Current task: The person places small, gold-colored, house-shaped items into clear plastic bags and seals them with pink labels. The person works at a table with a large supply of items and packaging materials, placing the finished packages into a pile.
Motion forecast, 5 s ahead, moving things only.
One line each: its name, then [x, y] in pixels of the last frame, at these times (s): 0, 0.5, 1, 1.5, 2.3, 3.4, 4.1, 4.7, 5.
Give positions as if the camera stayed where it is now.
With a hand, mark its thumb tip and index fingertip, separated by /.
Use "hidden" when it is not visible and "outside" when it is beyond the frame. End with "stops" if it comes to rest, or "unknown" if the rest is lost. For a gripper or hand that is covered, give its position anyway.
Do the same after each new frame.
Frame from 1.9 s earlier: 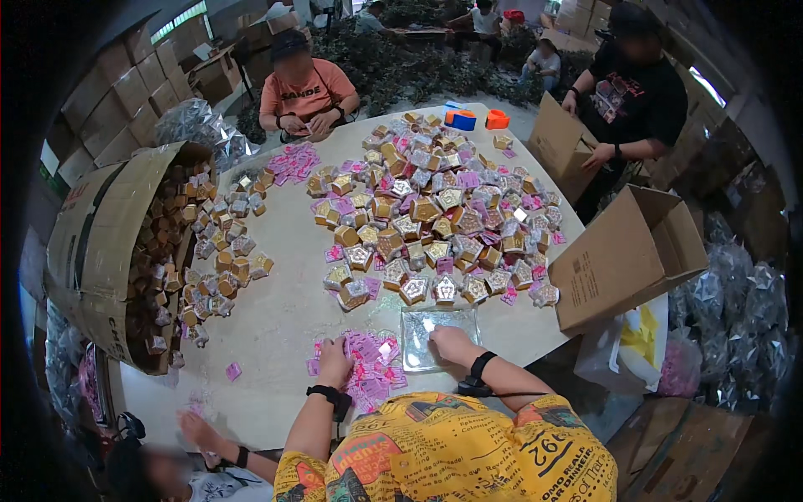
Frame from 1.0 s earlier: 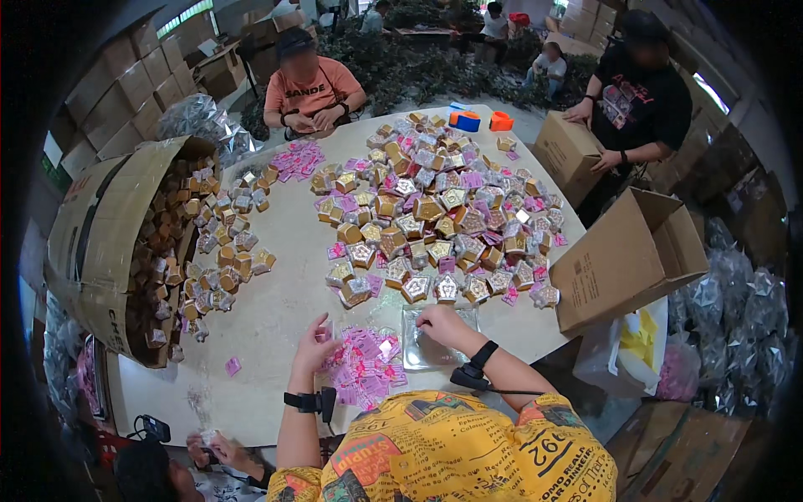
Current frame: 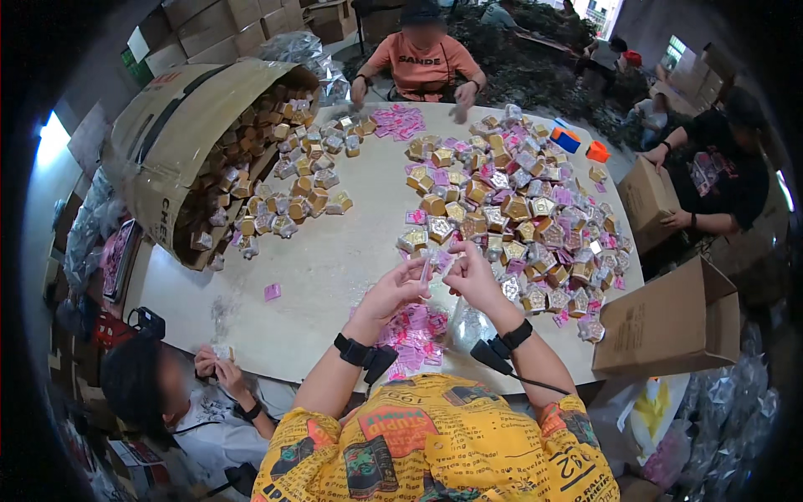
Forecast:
gold pentagonal ornament: [338, 202] [338, 202] [338, 202] [338, 202] [338, 202] [332, 198] [388, 225] [399, 243] [396, 243]
pink label: [427, 269] [447, 265] [441, 291] [437, 297] [435, 313] hidden hidden hidden hidden
left hand: [424, 287]/[426, 261] [436, 281]/[438, 264] [435, 273]/[437, 274] [430, 289]/[431, 284] [425, 311]/[428, 304] [351, 208]/[347, 196] [377, 223]/[384, 232] [388, 236]/[391, 246] [391, 237]/[385, 240]
right hand: [446, 278]/[450, 254] [448, 276]/[445, 253] [444, 280]/[441, 277] [442, 282]/[444, 286] [435, 311]/[439, 313] [441, 287]/[441, 284] [419, 248]/[420, 244] [423, 259]/[429, 259] [428, 262]/[430, 260]

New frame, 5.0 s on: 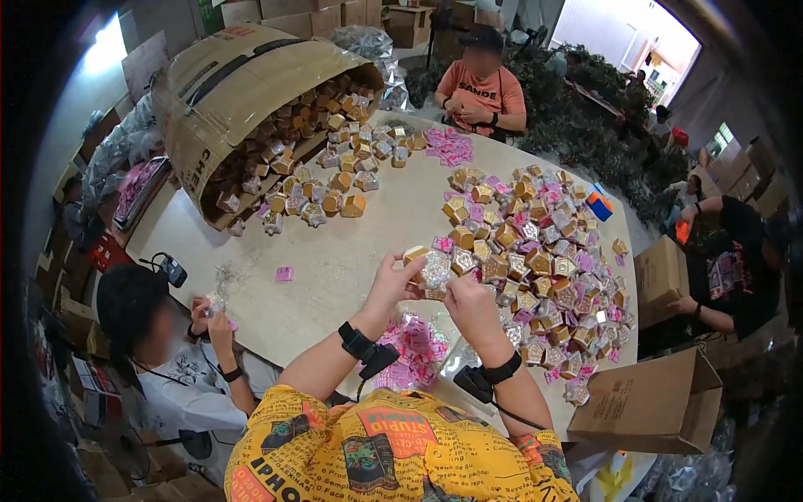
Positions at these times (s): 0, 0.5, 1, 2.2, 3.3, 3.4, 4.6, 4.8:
gold pentagonal ornament: [429, 267] [430, 273] [428, 274] [432, 276] [450, 288] stops
left hand: [422, 258]/[413, 259] [422, 260]/[415, 263] [420, 261]/[415, 263] [432, 272]/[419, 264] [436, 283]/[429, 291] [436, 283]/[429, 291] [431, 280]/[423, 281] [432, 281]/[425, 285]
right hand: [450, 292]/[453, 291] [450, 293]/[454, 293] [450, 294]/[453, 294] [450, 298]/[455, 300] [457, 305]/[455, 313] [456, 306]/[454, 312] [469, 308]/[472, 300] [468, 312]/[471, 305]

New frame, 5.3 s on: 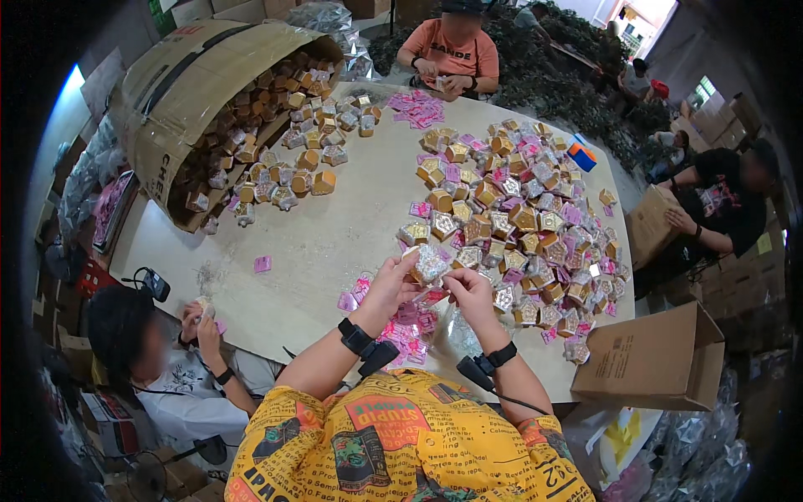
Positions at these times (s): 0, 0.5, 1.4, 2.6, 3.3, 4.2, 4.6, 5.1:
gold pentagonal ornament: [427, 264] [426, 263] [432, 256] [441, 231] [456, 234] [420, 256] stops
pink label: [433, 296] [427, 298] hidden [451, 269] hidden [440, 258] stops
pink label: hidden hidden hidden hidden hidden hidden [367, 287] [388, 299]
left hand: [414, 254]/[411, 261] [414, 258]/[410, 258] [431, 266]/[419, 237] [440, 254]/[428, 209] [456, 246]/[444, 215] [410, 267]/[403, 258] [370, 311]/[363, 295] [388, 301]/[384, 302]
right hand: [447, 280]/[444, 282] [451, 288]/[450, 290] [453, 284]/[450, 289] [488, 265]/[482, 274] [498, 282]/[498, 283] [466, 326]/[467, 328] [420, 319]/[425, 320] [412, 312]/[416, 311]

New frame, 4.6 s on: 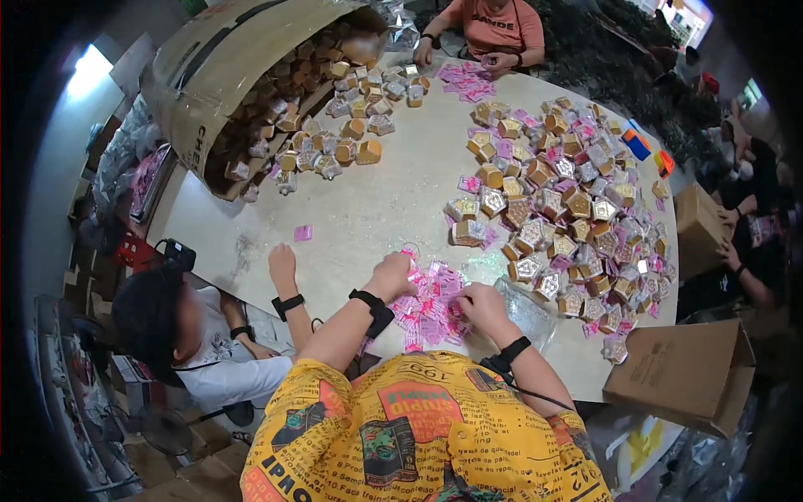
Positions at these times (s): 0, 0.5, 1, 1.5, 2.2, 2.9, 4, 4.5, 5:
gold pentagonal ornament: [368, 152] [368, 152] [368, 152] [368, 152] [368, 152] [368, 152] [396, 180] [423, 215] [429, 222]
pink label: [409, 261] [430, 275] [445, 277] [455, 296] [459, 316] [459, 290] hidden hidden hidden
left hand: [411, 286]/[405, 269] [430, 278]/[426, 278] [443, 272]/[445, 268] [449, 287]/[449, 284] [457, 308]/[456, 302] [452, 283]/[452, 286] [390, 171]/[391, 173] [407, 198]/[423, 201] [413, 206]/[429, 207]
right hand: [462, 299]/[466, 300] [454, 291]/[458, 290] [458, 281]/[459, 278] [464, 283]/[463, 286] [463, 311]/[464, 315] [466, 290]/[467, 288] [458, 229]/[459, 226] [457, 228]/[460, 225] [463, 237]/[468, 239]

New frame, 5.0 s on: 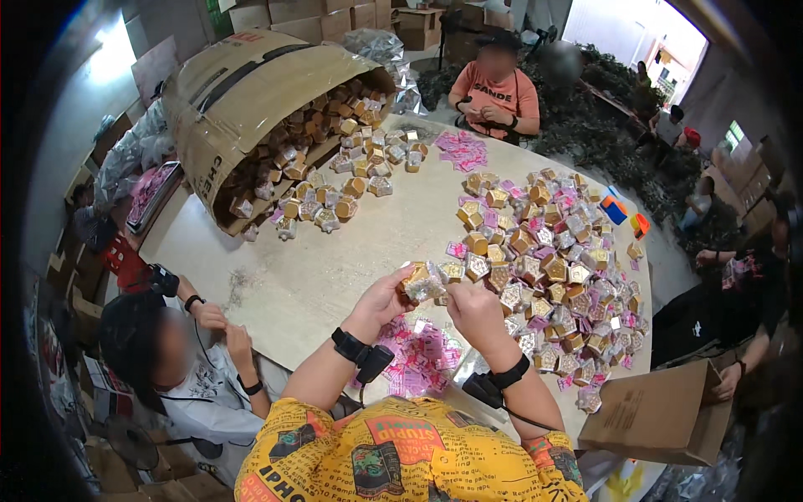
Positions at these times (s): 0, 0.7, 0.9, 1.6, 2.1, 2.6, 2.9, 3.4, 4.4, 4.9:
left hand: [409, 267]/[422, 269] [410, 266]/[423, 270] [410, 266]/[423, 270] [413, 268]/[425, 271] [414, 268]/[426, 270] [417, 270]/[428, 277] [418, 271]/[427, 280] [419, 273]/[429, 278] stops

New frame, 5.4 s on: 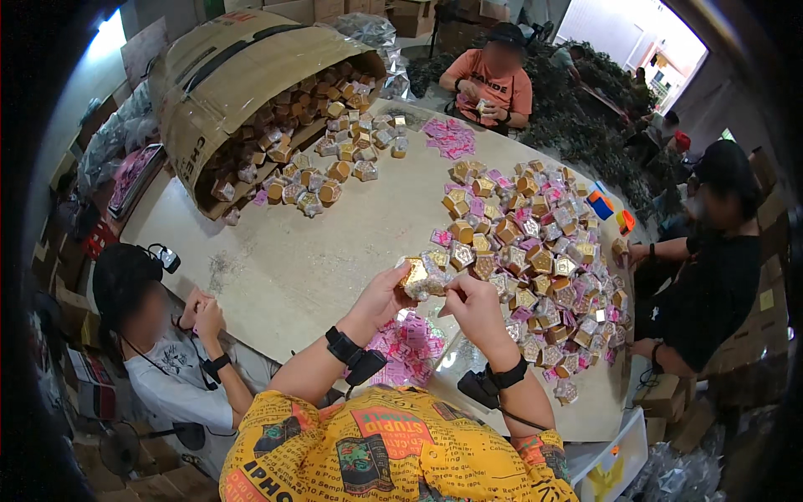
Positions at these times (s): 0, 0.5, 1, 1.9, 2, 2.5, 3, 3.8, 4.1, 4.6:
gold pentagonal ornament: [422, 279] [424, 277] [425, 276] [422, 285] [421, 288] [414, 301] [418, 306] [411, 253] [412, 251] hidden
left hand: [405, 263]/[420, 266] [404, 263]/[423, 265] [405, 264]/[423, 266] [410, 269]/[422, 275] [410, 271]/[422, 277] [404, 287]/[417, 289] [410, 290]/[420, 296] [334, 373]/[318, 325] [350, 409]/[344, 358] [382, 383]/[379, 345]
right hand: [449, 294]/[449, 292] [451, 290]/[447, 292] [452, 289]/[449, 292] [448, 303]/[451, 300] [447, 307]/[448, 306] [440, 314]/[442, 317] [434, 321]/[439, 322] [411, 275]/[403, 260] [421, 272]/[411, 257] [470, 267]/[472, 237]

